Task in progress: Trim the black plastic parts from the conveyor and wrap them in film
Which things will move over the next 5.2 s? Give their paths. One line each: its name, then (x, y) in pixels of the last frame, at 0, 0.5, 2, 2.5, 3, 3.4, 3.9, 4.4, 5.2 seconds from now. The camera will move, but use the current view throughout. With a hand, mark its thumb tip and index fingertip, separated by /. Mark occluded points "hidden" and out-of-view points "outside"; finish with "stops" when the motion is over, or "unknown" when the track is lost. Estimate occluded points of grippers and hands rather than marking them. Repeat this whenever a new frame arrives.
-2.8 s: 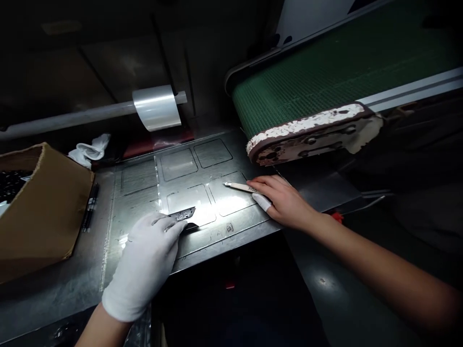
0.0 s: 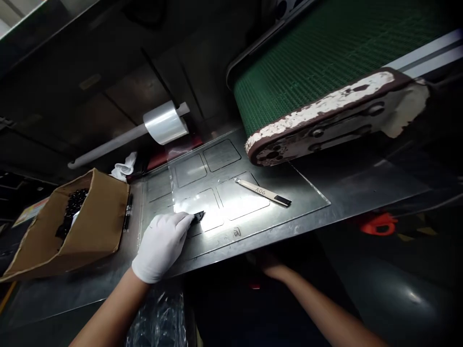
black trapezoid plastic part: (196, 217) (192, 207) hidden hidden hidden (198, 243) stops
black trapezoid plastic part: hidden hidden outside outside (217, 245) (205, 293) (213, 296) (217, 290) (213, 305)
left hand: (186, 224)/(196, 219) (181, 211)/(187, 202) unknown
right hand: (246, 255)/(248, 257) (244, 255)/(246, 256) outside outside (227, 233)/(241, 224) (208, 283)/(215, 282) (217, 280)/(225, 281) (225, 292)/(217, 285) (221, 302)/(215, 282)

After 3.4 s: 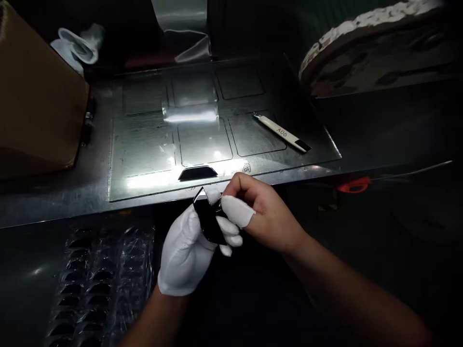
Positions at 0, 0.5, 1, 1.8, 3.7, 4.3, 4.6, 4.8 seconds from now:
cream utility knife: (282, 133) (282, 133) (282, 133) (282, 133) (271, 131) (228, 211) (230, 217) (226, 218)
black trapezoid plastic part: (209, 218) (217, 221) (224, 215) (217, 228) (200, 213) (199, 227) (204, 232) (204, 232)
left hand: (195, 210)/(217, 196) (205, 210)/(229, 197) (190, 215)/(221, 193) (220, 231)/(228, 212) (200, 208)/(206, 193) (196, 228)/(211, 206) (202, 235)/(215, 209) (205, 235)/(215, 209)
right hand: (222, 205)/(231, 205) (232, 204)/(237, 207) (244, 214)/(238, 206) (236, 223)/(227, 207) (295, 141)/(276, 122) (240, 220)/(216, 210) (238, 266)/(224, 221) (236, 267)/(222, 219)

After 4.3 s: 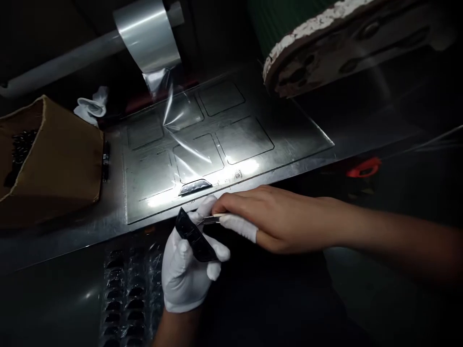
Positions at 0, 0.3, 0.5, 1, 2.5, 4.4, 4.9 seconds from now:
black trapezoid plastic part: (195, 236) (202, 240) (202, 239) (199, 232) (211, 240) (190, 228) (188, 229)
left hand: (185, 238)/(199, 217) (192, 244)/(206, 218) (195, 243)/(205, 219) (191, 234)/(204, 215) (206, 239)/(217, 223) (186, 230)/(188, 213) (183, 230)/(186, 215)
right hand: (227, 226)/(206, 220) (231, 268)/(218, 228) (233, 269)/(218, 226) (228, 250)/(220, 219) (245, 211)/(214, 203) unknown

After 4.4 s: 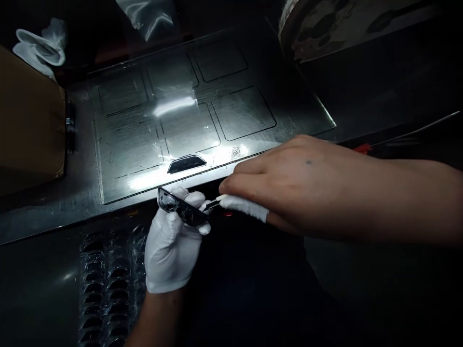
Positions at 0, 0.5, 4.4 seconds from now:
cream utility knife: hidden (217, 205) (278, 112)
red air blow gun: (362, 148) (362, 148) (380, 151)
left hand: (178, 208)/(180, 190) (175, 208)/(178, 192) (284, 226)/(272, 217)

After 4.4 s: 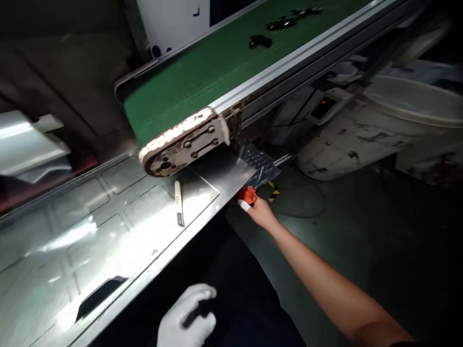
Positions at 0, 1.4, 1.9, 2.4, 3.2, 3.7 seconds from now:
cream utility knife: (179, 203) (179, 203) (179, 203) (166, 199) (94, 275) (139, 243)
red air blow gun: (249, 196) hidden hidden (234, 197) (234, 197) hidden
left hand: (202, 308)/(200, 297) (61, 310)/(40, 292) (54, 313)/(44, 293) unknown
right hand: (239, 202)/(240, 201) (112, 264)/(107, 264) (110, 259)/(114, 258) (178, 204)/(169, 190) (117, 261)/(81, 277) (163, 228)/(136, 241)

